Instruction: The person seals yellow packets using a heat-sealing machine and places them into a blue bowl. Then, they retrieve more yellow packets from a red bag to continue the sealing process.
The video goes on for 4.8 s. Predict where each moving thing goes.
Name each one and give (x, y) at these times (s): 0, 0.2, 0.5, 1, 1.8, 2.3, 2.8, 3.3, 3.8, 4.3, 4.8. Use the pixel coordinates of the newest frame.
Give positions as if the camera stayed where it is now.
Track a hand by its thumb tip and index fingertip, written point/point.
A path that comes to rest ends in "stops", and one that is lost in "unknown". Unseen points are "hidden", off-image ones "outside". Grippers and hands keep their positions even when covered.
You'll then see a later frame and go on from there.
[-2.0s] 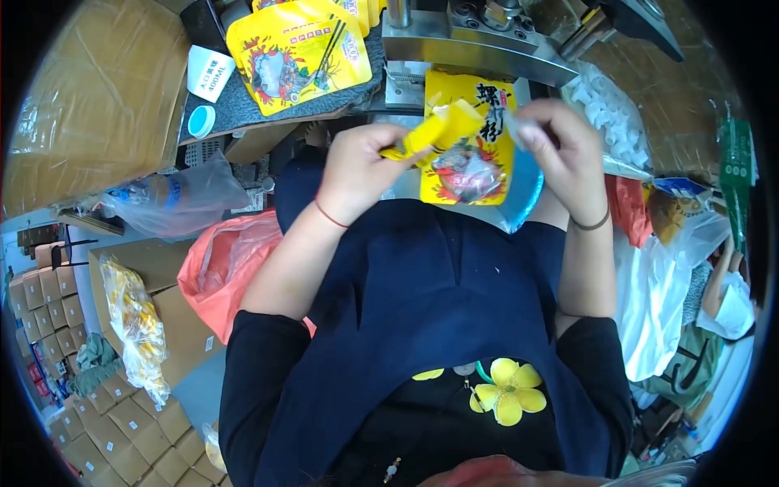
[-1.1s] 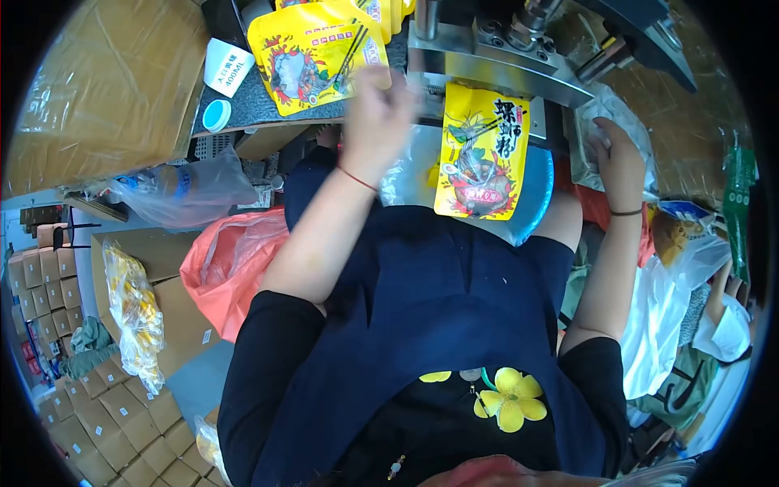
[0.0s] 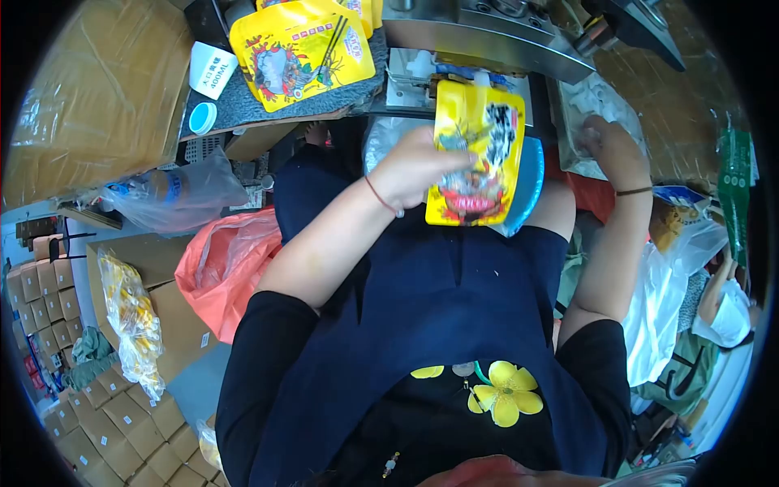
yellow printed packet: (302, 54) (302, 54) (331, 78) (482, 147) (520, 199) (468, 135) (459, 143) (459, 143) hidden hidden hidden
yellow printed packet: hidden hidden (297, 45) (297, 45) (297, 45) (297, 45) (389, 97) (493, 195) (462, 136) (456, 141) (456, 141)
yellow printed packet: hidden hidden hidden hidden hidden hidden (300, 53) (300, 53) (300, 53) (391, 110) (496, 199)
white plastic spout: hidden hidden (594, 149) (520, 105) hidden hidden hidden hidden hidden hidden hidden
left hand: (476, 160)/(486, 144) (466, 131)/(471, 116) (355, 102)/(347, 73) (447, 152)/(445, 146) (501, 195)/(511, 192) (436, 110)/(433, 94) (360, 117)/(359, 109) (489, 193)/(498, 191) (445, 118)/(431, 97) (375, 120)/(376, 113) (497, 197)/(505, 195)
right hand: (587, 133)/(589, 121) (586, 142)/(589, 130) (601, 146)/(597, 138) (528, 109)/(529, 101) (547, 137)/(541, 128) (585, 120)/(590, 107) (585, 128)/(591, 121) (528, 128)/(520, 120) (580, 120)/(577, 102) (552, 125)/(548, 116) (540, 133)/(529, 123)

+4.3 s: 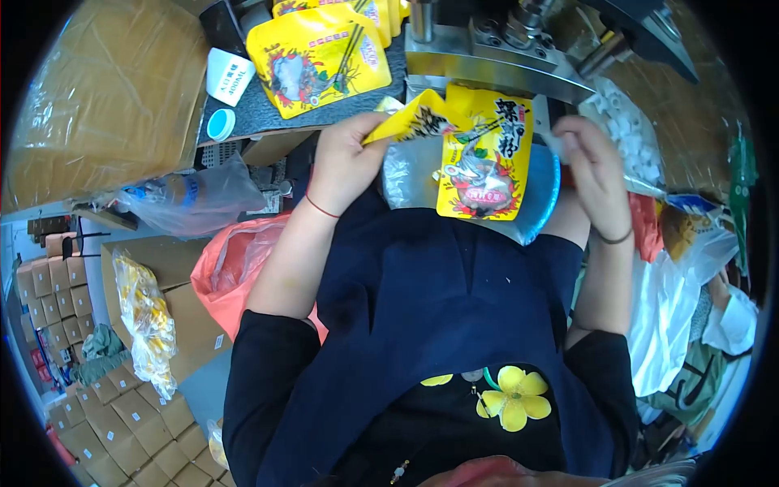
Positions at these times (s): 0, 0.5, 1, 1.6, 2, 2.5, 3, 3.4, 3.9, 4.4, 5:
yellow printed packet: (411, 121) (516, 213) (491, 157) (491, 157) (491, 157) hidden hidden hidden hidden hidden hidden
yellow printed packet: (318, 60) (318, 60) (318, 60) (439, 146) (523, 206) (487, 153) (482, 154) (482, 154) hidden hidden hidden
yellow printed packet: hidden hidden hidden (318, 59) (318, 59) (318, 59) (402, 103) (514, 186) (484, 148) stops
yellow printed packet: hidden hidden hidden hidden hidden hidden (321, 63) (321, 63) (321, 63) (360, 109) (523, 193)
white plastic spout: hidden hidden hidden (625, 143) (553, 155) hidden hidden hidden hidden hidden hidden
left hand: (395, 131)/(397, 123) (515, 209)/(523, 206) (444, 107)/(423, 86) (434, 152)/(427, 144) (515, 203)/(521, 198) (484, 137)/(490, 123) (374, 121)/(379, 115) (499, 183)/(506, 184) (485, 139)/(492, 130) (364, 120)/(366, 100) (502, 195)/(499, 192)
right hand: (570, 137)/(565, 128) (558, 146)/(547, 136) (606, 132)/(603, 120) (608, 132)/(609, 126) (558, 150)/(556, 146) (603, 148)/(606, 132) (575, 141)/(571, 132) (533, 142)/(537, 133) (593, 137)/(588, 122) (613, 142)/(609, 126) (544, 138)/(548, 134)

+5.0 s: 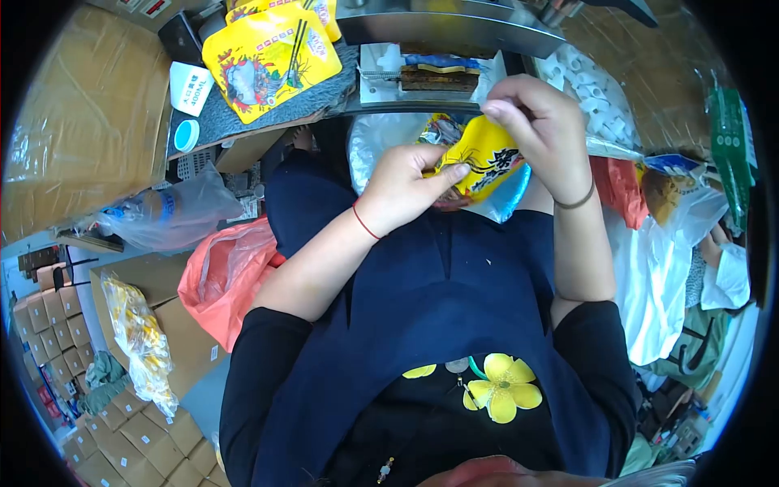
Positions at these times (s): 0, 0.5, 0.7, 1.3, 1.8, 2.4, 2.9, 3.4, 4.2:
yellow printed packet: (478, 163) (444, 131) (437, 127) (470, 118) (470, 118) hidden hidden hidden hidden
yellow printed packet: (273, 62) (273, 62) (273, 62) (406, 134) (470, 170) (445, 131) (445, 131) (445, 131) hidden
yellow printed packet: hidden hidden hidden (265, 58) (265, 58) (311, 89) (454, 133) (490, 197) (442, 130)
yellow printed packet: hidden hidden hidden hidden hidden (268, 58) (268, 58) (268, 58) (307, 109)
white plastic spout: hidden hidden hidden hidden hidden (579, 127) (506, 97) hidden hidden
left hand: (463, 170)/(461, 168) (449, 140)/(459, 126) (423, 114)/(414, 98) (409, 149)/(403, 143) (466, 171)/(477, 158) (327, 106)/(318, 84) (416, 142)/(418, 135) (476, 200)/(486, 191) (327, 118)/(322, 90)
right hand: (496, 104)/(500, 101) (575, 109)/(575, 98) (571, 106)/(567, 93) (492, 104)/(490, 95) (544, 97)/(545, 88) (575, 125)/(571, 111) (493, 99)/(495, 90) (517, 122)/(509, 105) (592, 95)/(587, 92)

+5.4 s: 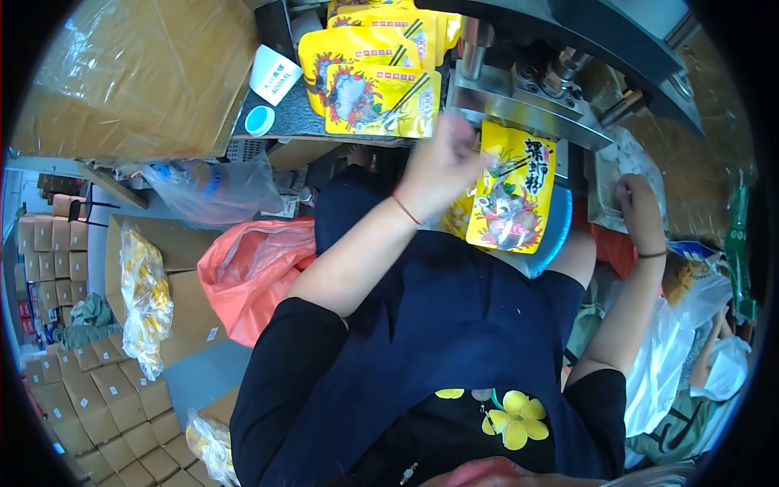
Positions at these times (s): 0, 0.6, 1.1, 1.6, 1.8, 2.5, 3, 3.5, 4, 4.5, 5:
yellow printed packet: (382, 101) (510, 206) (556, 244) (528, 210) (511, 186) (552, 187) (552, 187) hidden hidden hidden hidden
yellow printed packet: (353, 51) (353, 51) (353, 51) (353, 51) (353, 51) (496, 179) (539, 214) (541, 237) (513, 183) (497, 191) (497, 191)
yellow printed packet: hidden hidden hidden hidden hidden (370, 80) (370, 80) (370, 80) (370, 80) (417, 137) (527, 236)
white plastic spout: hidden (566, 178) (570, 186) (544, 150) hidden hidden hidden hidden hidden hidden hidden
white plastic spout: hidden hidden hidden hidden hidden (572, 181) (597, 184) hidden hidden hidden hidden
left hand: (483, 155)/(462, 115) (502, 215)/(497, 205) (543, 235)/(542, 236) (523, 215)/(532, 204) (513, 172)/(518, 159) (468, 182)/(471, 172) (514, 224)/(522, 212) (529, 235)/(529, 235) (512, 175)/(519, 166) (416, 148)/(422, 138) (525, 229)/(529, 234)
right hand: (623, 194)/(623, 181) (578, 185)/(565, 167) (588, 186)/(579, 173) (617, 175)/(618, 155) (613, 171)/(617, 158) (570, 177)/(568, 173) (602, 170)/(595, 169) (564, 193)/(566, 185) (609, 185)/(612, 170) (606, 179)/(605, 169) (563, 185)/(560, 179)

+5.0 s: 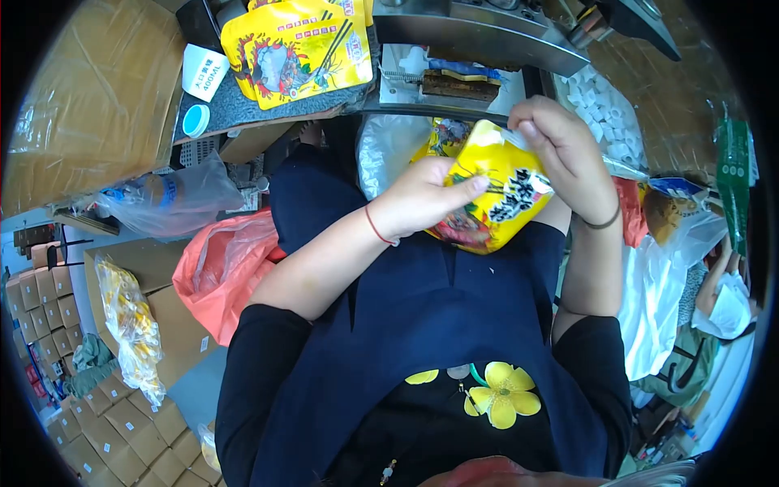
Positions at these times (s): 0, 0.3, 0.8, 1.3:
yellow printed packet: (489, 187) (502, 191) (472, 147) (463, 138)
yellow printed packet: (307, 65) (307, 65) (307, 65) (337, 95)
white plastic spout: (516, 136) (526, 128) (478, 72) hidden
left hand: (485, 180)/(492, 185) (503, 190)/(508, 190) (471, 153)/(480, 137) (348, 108)/(339, 77)
right hand: (521, 124)/(517, 119) (536, 128)/(536, 128) (586, 125)/(582, 108) (596, 113)/(603, 99)

